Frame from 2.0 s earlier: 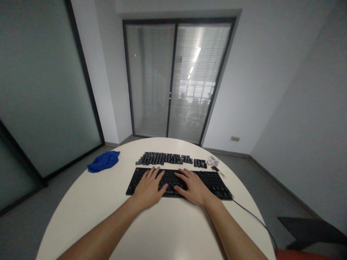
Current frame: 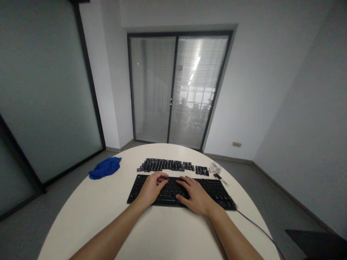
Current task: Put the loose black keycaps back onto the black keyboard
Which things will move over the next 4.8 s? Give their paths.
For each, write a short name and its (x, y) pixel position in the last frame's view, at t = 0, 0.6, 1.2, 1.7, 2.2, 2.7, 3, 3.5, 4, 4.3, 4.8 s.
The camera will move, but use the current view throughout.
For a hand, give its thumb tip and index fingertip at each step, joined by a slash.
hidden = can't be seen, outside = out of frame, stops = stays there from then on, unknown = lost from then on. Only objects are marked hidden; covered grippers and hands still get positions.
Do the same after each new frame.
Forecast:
black keycap: (165, 179) (169, 187) (169, 186) (169, 186) (169, 191) stops
left hand: (166, 180)/(168, 177) (168, 190)/(171, 184) (168, 189)/(169, 182) (165, 190)/(169, 186) (166, 193)/(170, 189) (166, 192)/(171, 190) (167, 192)/(171, 191) (168, 192)/(172, 193) (167, 193)/(170, 191) (167, 192)/(169, 193) (163, 191)/(168, 190)
right hand: (177, 196)/(176, 181) (171, 190)/(169, 185) (173, 189)/(170, 184) (178, 189)/(171, 184) (173, 193)/(171, 186) (175, 191)/(170, 187) (175, 192)/(171, 190) stops

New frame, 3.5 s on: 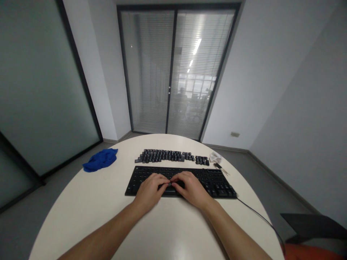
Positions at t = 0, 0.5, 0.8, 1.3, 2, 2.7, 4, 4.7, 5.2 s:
left hand: (167, 183)/(172, 184) (167, 184)/(170, 183) (167, 184)/(169, 185) (162, 183)/(168, 182) (163, 183)/(168, 183) (163, 184)/(169, 184) (165, 185)/(169, 183) (166, 196)/(170, 188) (165, 196)/(170, 190)
right hand: (173, 184)/(170, 183) (173, 185)/(170, 183) (173, 186)/(167, 182) (174, 185)/(169, 183) (173, 186)/(169, 185) (176, 188)/(170, 186) (174, 191)/(168, 187) (176, 198)/(170, 186) (176, 197)/(171, 187)

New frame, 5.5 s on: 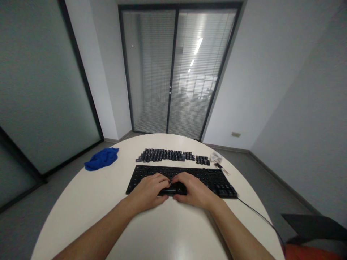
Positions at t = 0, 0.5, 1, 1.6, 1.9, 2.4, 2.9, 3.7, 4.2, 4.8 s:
left hand: (166, 196)/(170, 189) (166, 196)/(170, 189) (167, 195)/(170, 190) (167, 195)/(170, 189) (166, 194)/(170, 190) (166, 196)/(170, 190) (166, 185)/(167, 184) (158, 163)/(160, 161) (159, 160)/(160, 158) (161, 161)/(162, 159)
right hand: (177, 197)/(172, 184) (177, 197)/(172, 186) (176, 197)/(172, 187) (177, 196)/(172, 188) (176, 196)/(172, 189) (177, 197)/(172, 189) (176, 187)/(172, 180) (182, 182)/(174, 181) stops

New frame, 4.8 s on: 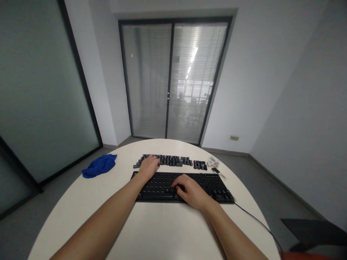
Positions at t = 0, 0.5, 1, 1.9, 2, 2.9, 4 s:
black keycap: hidden (161, 166) (162, 183) (164, 188) stops
left hand: (158, 166)/(160, 165) (160, 168)/(163, 166) (160, 186)/(164, 183) (161, 189)/(164, 186) (161, 190)/(164, 187) (162, 191)/(169, 188) (161, 198)/(162, 193)
right hand: (179, 188)/(172, 188) (179, 188)/(172, 188) (174, 186)/(169, 185) (170, 188)/(166, 188) (170, 189)/(166, 189) (170, 189)/(166, 189) (168, 202)/(165, 189)

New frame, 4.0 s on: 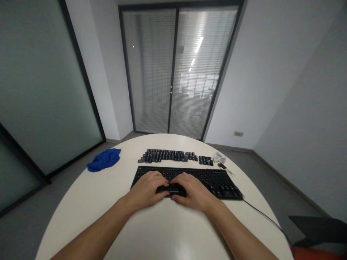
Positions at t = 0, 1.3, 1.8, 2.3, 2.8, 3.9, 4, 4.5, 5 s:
left hand: (168, 193)/(168, 188) (164, 197)/(167, 191) (165, 197)/(167, 191) (165, 196)/(167, 191) (165, 196)/(167, 193) (159, 174)/(161, 175) (158, 171)/(159, 172) (158, 162)/(160, 160) (159, 162)/(162, 161)

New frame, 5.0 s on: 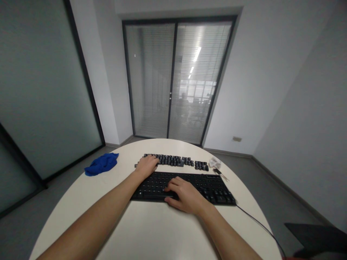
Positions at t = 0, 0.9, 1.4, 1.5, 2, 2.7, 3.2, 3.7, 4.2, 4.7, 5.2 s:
black keycap: hidden (162, 169) (159, 184) (159, 184) (159, 184) (161, 184) (163, 186) (162, 185) (163, 186) stops
left hand: (155, 166)/(158, 165) (160, 170)/(164, 169) (157, 187)/(161, 185) (157, 187)/(161, 184) (157, 186)/(163, 184) (159, 186)/(163, 182) (161, 188)/(163, 181) (158, 186)/(162, 184) (159, 189)/(162, 186) stops
right hand: (167, 200)/(165, 193) (167, 200)/(165, 193) (167, 198)/(165, 192) (167, 198)/(165, 192) (168, 200)/(165, 192) (168, 191)/(166, 187) (165, 190)/(163, 185) (167, 188)/(164, 184) (167, 189)/(164, 185) stops

